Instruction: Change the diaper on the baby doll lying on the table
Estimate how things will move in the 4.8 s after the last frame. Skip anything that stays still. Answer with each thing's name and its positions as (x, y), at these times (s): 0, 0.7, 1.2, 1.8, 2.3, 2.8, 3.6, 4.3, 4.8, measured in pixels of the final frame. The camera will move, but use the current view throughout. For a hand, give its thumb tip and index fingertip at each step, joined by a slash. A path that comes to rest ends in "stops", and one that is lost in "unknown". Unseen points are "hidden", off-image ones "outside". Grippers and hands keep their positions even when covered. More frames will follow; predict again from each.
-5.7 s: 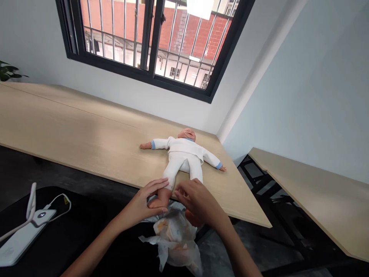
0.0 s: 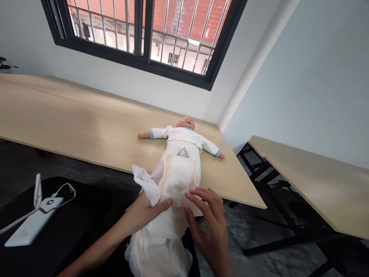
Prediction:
white disposable diaper: (168, 215) (168, 216) (167, 210) (167, 211) (165, 221) (164, 219) (164, 214) (162, 227) (163, 227)
left hand: (174, 197)/(172, 179) (175, 199)/(174, 180) (174, 200)/(172, 184) (175, 199)/(173, 179) (174, 211)/(164, 207) (170, 193)/(171, 191) (151, 183)/(146, 168) (173, 206)/(168, 211) (173, 203)/(169, 211)
right hand: (190, 209)/(187, 197) (183, 205)/(183, 192) (178, 209)/(179, 199) (183, 209)/(178, 205) (178, 209)/(172, 207) (186, 211)/(182, 204) (197, 201)/(195, 198) (177, 222)/(173, 212) (178, 211)/(176, 207)

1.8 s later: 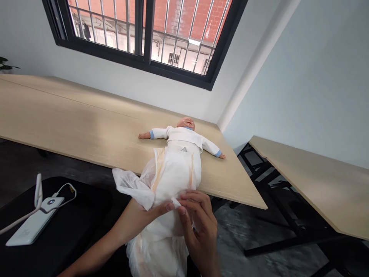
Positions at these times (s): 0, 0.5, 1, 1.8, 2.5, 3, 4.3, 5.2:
white disposable diaper: (166, 211) (165, 221) (164, 219) (163, 214) (161, 228) (162, 227) (159, 220) (160, 220)
left hand: (174, 199)/(172, 180) (173, 211)/(163, 207) (170, 193)/(171, 191) (150, 183)/(146, 168) (172, 207)/(168, 212) (173, 204)/(169, 212) (155, 206)/(167, 204) (152, 210)/(167, 205)
right hand: (183, 209)/(178, 206) (178, 209)/(172, 207) (186, 211)/(182, 204) (197, 201)/(195, 198) (177, 222)/(172, 213) (177, 211)/(175, 207) (174, 205)/(169, 206) (182, 206)/(174, 212)

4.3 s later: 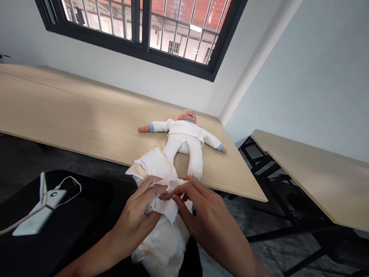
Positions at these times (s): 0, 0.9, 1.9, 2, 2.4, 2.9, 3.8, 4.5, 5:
white disposable diaper: (162, 214) (163, 214) (163, 214) (163, 214) (163, 216) (161, 219) (161, 210) (160, 199) (180, 181)
left hand: (157, 200)/(170, 198) (154, 204)/(170, 200) (158, 204)/(168, 200) (156, 204)/(168, 199) (168, 198)/(165, 206) (167, 200)/(163, 210) (165, 192)/(165, 203) (129, 154)/(144, 171) unknown
right hand: (177, 199)/(172, 200) (185, 200)/(177, 205) (181, 199)/(178, 206) (181, 199)/(178, 205) (177, 203)/(176, 204) (178, 193)/(178, 196) (172, 202)/(172, 195) (223, 173)/(229, 169) (248, 220)/(229, 204)

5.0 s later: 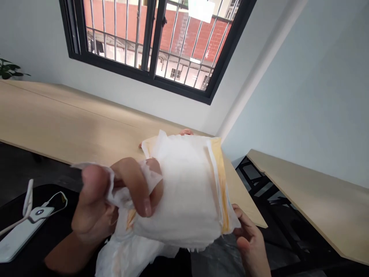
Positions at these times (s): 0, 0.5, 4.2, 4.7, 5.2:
white disposable diaper: (176, 200) (193, 223) (173, 183) stops
left hand: (79, 168)/(123, 218) (192, 218)/(204, 202) unknown
right hand: (242, 245)/(225, 228) (207, 225)/(212, 210) unknown

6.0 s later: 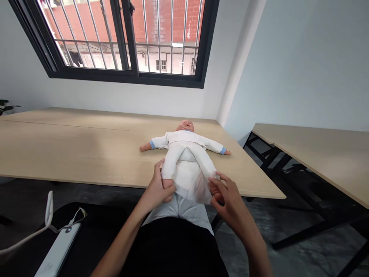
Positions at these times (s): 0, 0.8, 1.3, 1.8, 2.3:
white disposable diaper: (187, 177) (190, 171) (194, 169) (190, 155) (191, 157)
left hand: (175, 186)/(165, 161) (171, 177)/(174, 161) (172, 182)/(177, 163) (168, 186)/(174, 161) (196, 180)/(198, 159)
right hand: (217, 197)/(208, 179) (185, 189)/(175, 176) (208, 185)/(191, 175) (182, 134)/(183, 135) (187, 139)/(191, 139)

